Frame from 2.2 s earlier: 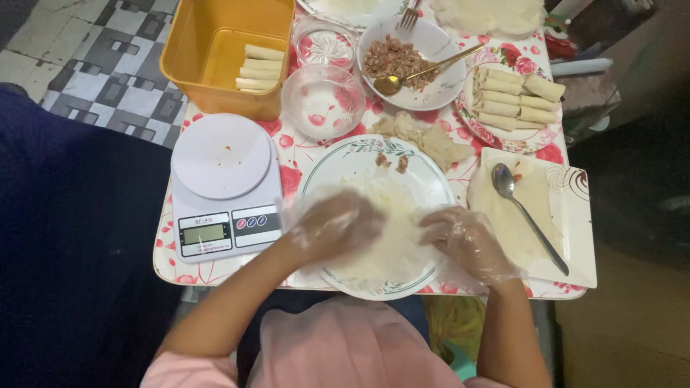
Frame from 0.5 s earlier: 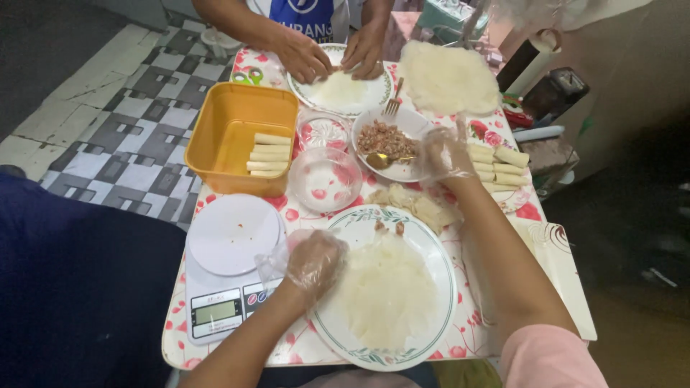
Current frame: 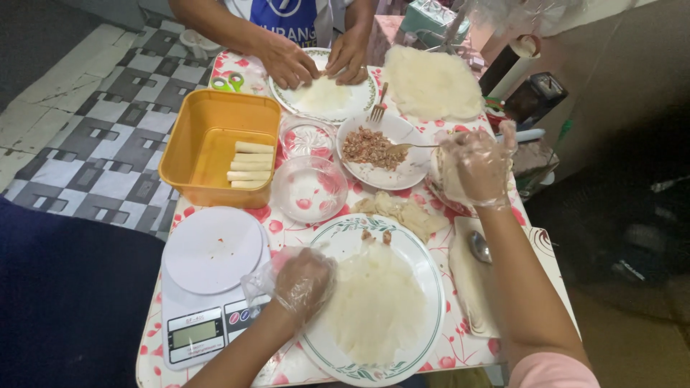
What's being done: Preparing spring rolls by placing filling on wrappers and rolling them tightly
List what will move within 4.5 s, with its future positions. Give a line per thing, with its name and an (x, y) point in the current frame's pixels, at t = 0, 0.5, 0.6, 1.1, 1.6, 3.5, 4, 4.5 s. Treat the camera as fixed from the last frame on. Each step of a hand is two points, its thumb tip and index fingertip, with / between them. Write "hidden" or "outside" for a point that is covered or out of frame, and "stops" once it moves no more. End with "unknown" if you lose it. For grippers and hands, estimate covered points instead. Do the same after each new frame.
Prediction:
gold spoon: (423, 145) (412, 167) (414, 168) (414, 157) (419, 163) (433, 157) (416, 163) (418, 158)
thin spring roll wrapper: (374, 304) (373, 306) (373, 305) (374, 301) (375, 304) (363, 300) stops
left hand: (303, 259)/(300, 266) (315, 277)/(318, 275) stops
right hand: (441, 145)/(463, 136) (428, 182)/(424, 162) (434, 173)/(422, 159) (432, 173)/(425, 157) (437, 182)/(425, 171) (482, 170)/(460, 164) (474, 170)/(448, 171) (480, 167)/(449, 175)

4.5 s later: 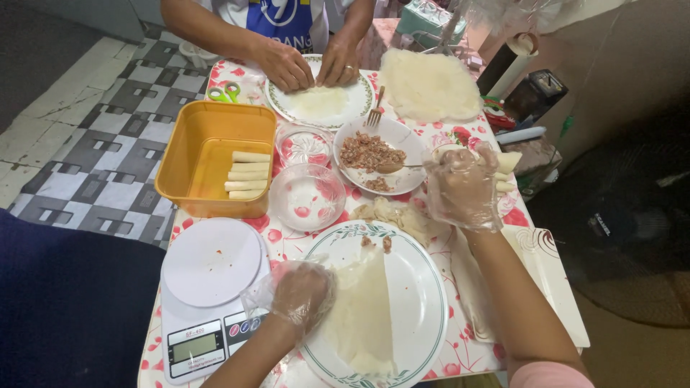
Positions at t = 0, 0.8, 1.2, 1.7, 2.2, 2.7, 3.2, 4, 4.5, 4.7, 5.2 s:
gold spoon: (416, 165) (400, 184) (403, 179) (408, 177) (413, 179) (420, 176) (413, 181) (417, 177) (417, 177) stops
left hand: (317, 285)/(319, 284) (321, 285)/(321, 282) (318, 287)/(320, 282) (321, 284)/(321, 282) (324, 283)/(321, 278) (321, 285)/(322, 283) (317, 285)/(318, 279) (307, 264)/(310, 263) (309, 265)/(310, 266) (308, 265)/(304, 265) (305, 267)/(301, 266)
right hand: (479, 173)/(448, 181) (433, 201)/(412, 188) (440, 199)/(420, 186) (450, 198)/(428, 181) (439, 179)/(423, 183) (449, 173)/(456, 171) (448, 190)/(445, 189) (445, 179)/(428, 182) (441, 181)/(431, 182) (442, 181)/(433, 181) (447, 181)/(434, 180)

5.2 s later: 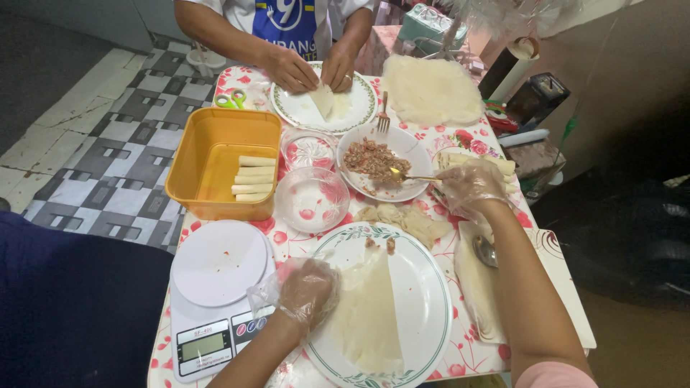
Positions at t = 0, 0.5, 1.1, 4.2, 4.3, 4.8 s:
gold spoon: (423, 178) (424, 177) (450, 226) (390, 220) stops
thin spring roll wrapper: (367, 310) (368, 310) (370, 307) (381, 312) stops
portion of minced meat filling: hidden (387, 181) (410, 220) outside outside (376, 338)
left hand: (309, 267)/(305, 267) (319, 278)/(323, 280) (351, 297)/(347, 294) outside outside (365, 347)/(357, 332)
right hand: (447, 180)/(435, 179) (448, 182)/(443, 174) (482, 228)/(475, 225) (284, 337)/(282, 336) (317, 329)/(314, 327) (385, 347)/(376, 327)

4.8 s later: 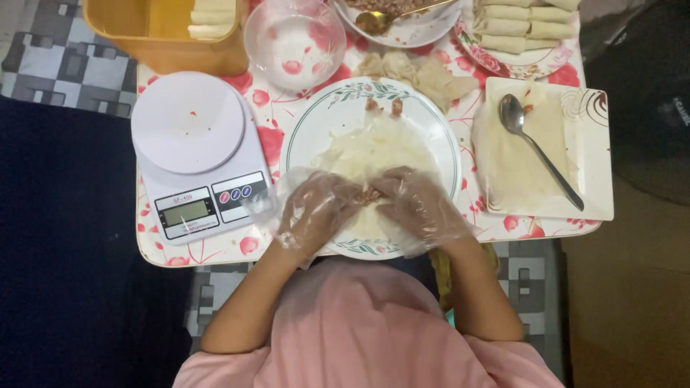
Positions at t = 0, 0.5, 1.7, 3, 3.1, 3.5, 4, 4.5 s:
portion of minced meat filling: (369, 196) (375, 189) (373, 189) (385, 188) (375, 191) (340, 200) (357, 191) (338, 192)
left hand: (356, 204)/(348, 188) (362, 204)/(357, 187) (369, 195)/(366, 184) (346, 204)/(339, 188) (349, 210)/(344, 190) (335, 208)/(341, 199) (361, 199)/(369, 188) (334, 175)/(336, 157)
right hand: (377, 204)/(369, 184) (375, 193)/(378, 185) (376, 191)/(381, 176) (399, 194)/(393, 184) (407, 193)/(396, 177) (374, 204)/(374, 187) (388, 196)/(398, 191) (392, 194)/(390, 191)

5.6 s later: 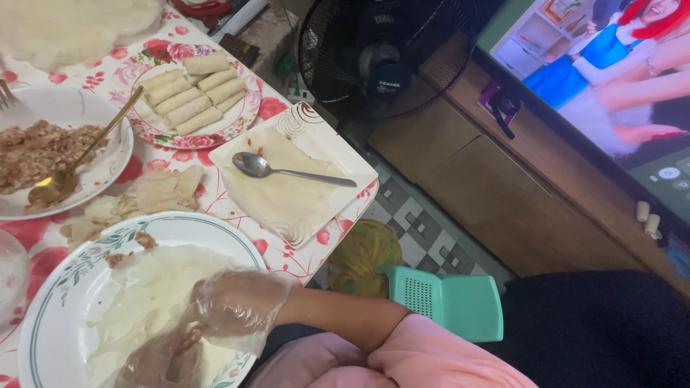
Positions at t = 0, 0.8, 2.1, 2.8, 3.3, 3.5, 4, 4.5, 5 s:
thin spring roll wrapper: (162, 307) (162, 307) (162, 307) (162, 307) (167, 318) (159, 326) (190, 296) (182, 301) (179, 304)
portion of minced meat filling: (192, 334) (205, 312) (209, 318) (195, 327) (207, 315) stops
left hand: (172, 356)/(161, 355) (188, 338)/(186, 332) (196, 333)/(190, 332) (139, 359)/(135, 349) outside outside (130, 374)/(112, 352) (163, 344)/(157, 328) (115, 334)/(113, 340)
right hand: (201, 333)/(208, 324) (204, 322)/(195, 311) (206, 308)/(203, 312) (209, 320)/(196, 316) outside/(169, 359) outside/(149, 386) (203, 323)/(208, 308) (189, 344)/(189, 331) outside/(156, 377)

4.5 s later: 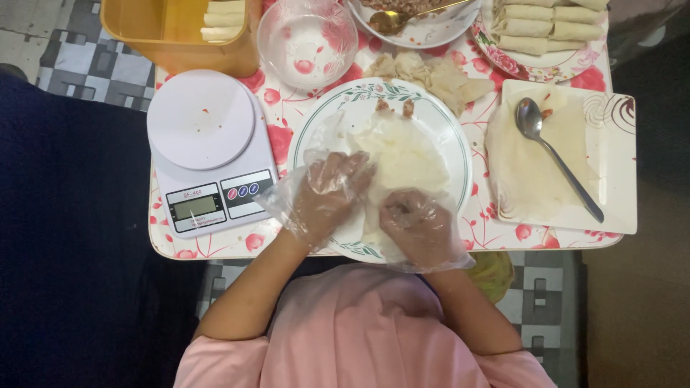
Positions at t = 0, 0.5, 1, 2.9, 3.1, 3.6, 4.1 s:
thin spring roll wrapper: (399, 176) (394, 175) (399, 180) (401, 179) (401, 180) (382, 181) (380, 181)
left hand: (362, 191)/(366, 177) (340, 155)/(333, 157) (386, 134)/(377, 138) (345, 161)/(349, 169) (353, 166)/(375, 174) (377, 178)/(377, 148) (362, 152)/(368, 125)
right hand: (379, 208)/(388, 201) (349, 217)/(354, 209) (415, 202)/(418, 185) (467, 175)/(466, 154) (424, 183)/(446, 170) (381, 183)/(383, 172) (393, 200)/(390, 185)

